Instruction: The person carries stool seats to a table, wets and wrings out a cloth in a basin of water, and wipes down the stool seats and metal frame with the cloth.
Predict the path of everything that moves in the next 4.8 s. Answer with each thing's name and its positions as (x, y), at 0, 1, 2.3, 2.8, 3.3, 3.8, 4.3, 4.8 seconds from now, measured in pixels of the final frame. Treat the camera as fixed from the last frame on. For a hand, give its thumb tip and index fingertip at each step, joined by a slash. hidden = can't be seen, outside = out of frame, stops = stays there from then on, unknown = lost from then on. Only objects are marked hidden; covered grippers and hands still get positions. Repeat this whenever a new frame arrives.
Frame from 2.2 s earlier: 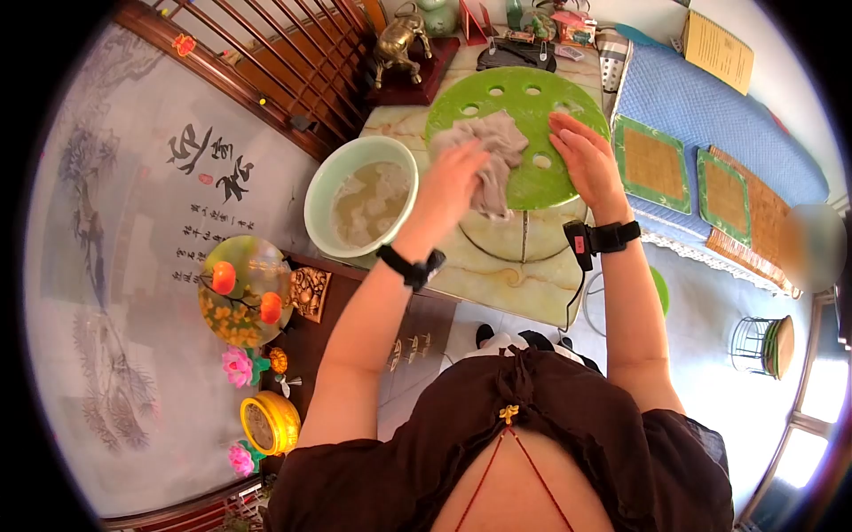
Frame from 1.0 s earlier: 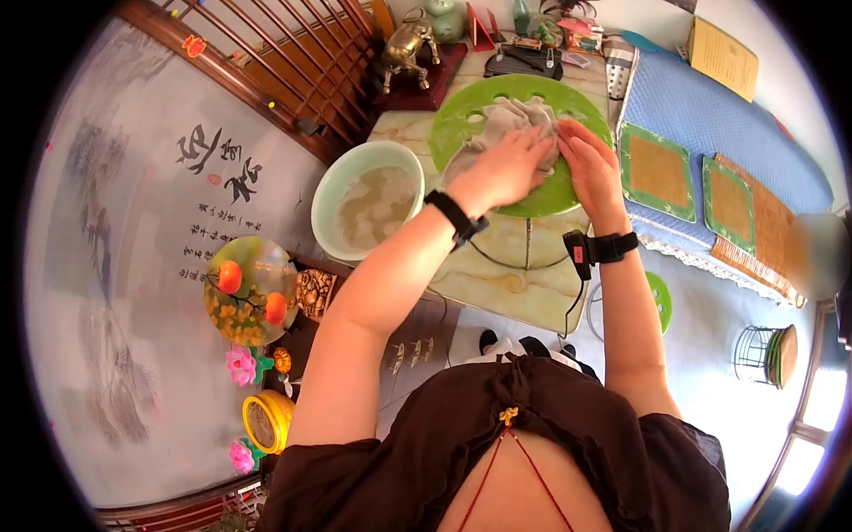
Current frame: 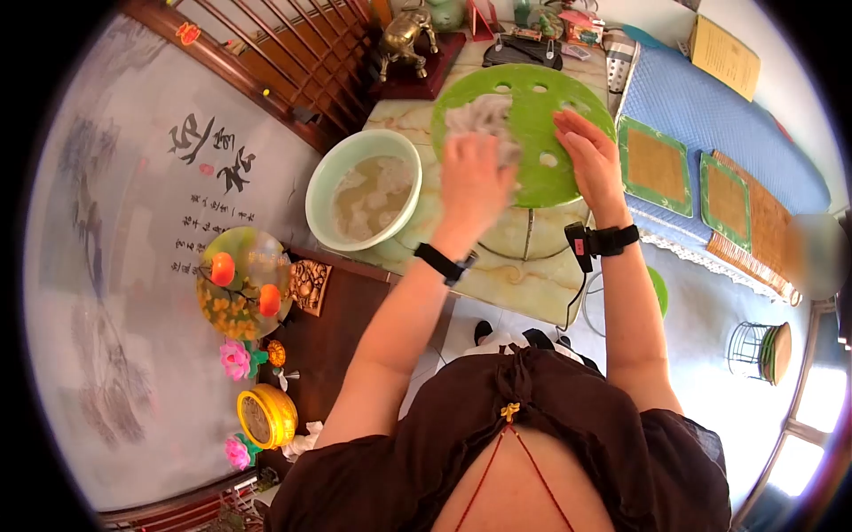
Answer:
grey cloth: (482, 129) (496, 169) (465, 160) (479, 183) (465, 136) (464, 143) (479, 129) (497, 138)
left hand: (509, 163)/(498, 137) (538, 212)/(525, 185) (463, 158)/(435, 142) (490, 194)/(465, 173) (456, 108)/(450, 82) (464, 148)/(461, 121) (469, 119)/(464, 94) (503, 169)/(500, 139)
right hand: (569, 131)/(562, 110) (560, 134)/(554, 112) (563, 151)/(554, 138) (545, 153)/(547, 130) stops

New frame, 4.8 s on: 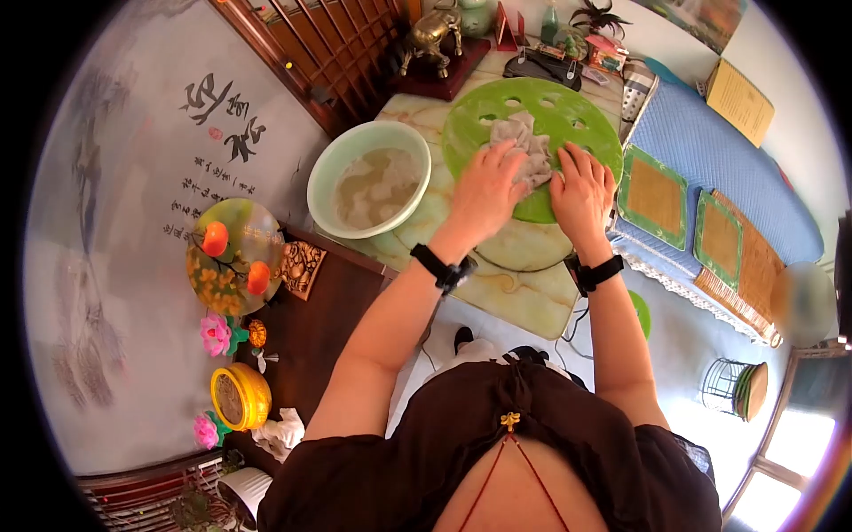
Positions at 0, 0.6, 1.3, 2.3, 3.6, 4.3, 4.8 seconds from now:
grey cloth: (519, 148) (501, 142) (496, 140) (491, 148) (518, 160) (526, 170) (476, 131)
left hand: (520, 178)/(522, 149) (505, 167)/(494, 147) (497, 167)/(490, 145) (483, 157)/(477, 137) (508, 177)/(503, 158) (526, 197)/(524, 165) (469, 138)/(463, 126)
right hand: (559, 171)/(563, 148) (559, 171)/(564, 148) (559, 171)/(564, 149) (562, 171)/(565, 147) (609, 143)/(593, 124) stops

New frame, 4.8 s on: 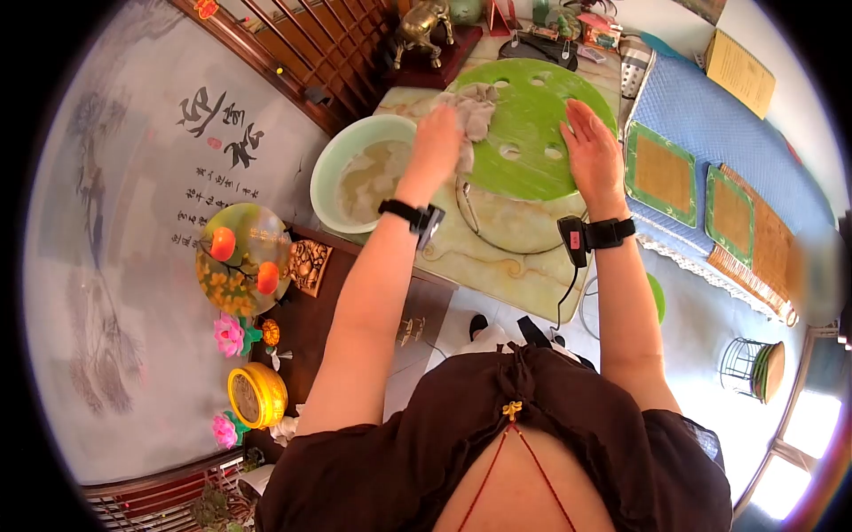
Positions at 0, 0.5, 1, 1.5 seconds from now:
grey cloth: (467, 117) (522, 135) (532, 109) (505, 88)
left hand: (460, 125)/(454, 113) (510, 148)/(515, 124) (531, 130)/(534, 110) (503, 100)/(509, 86)

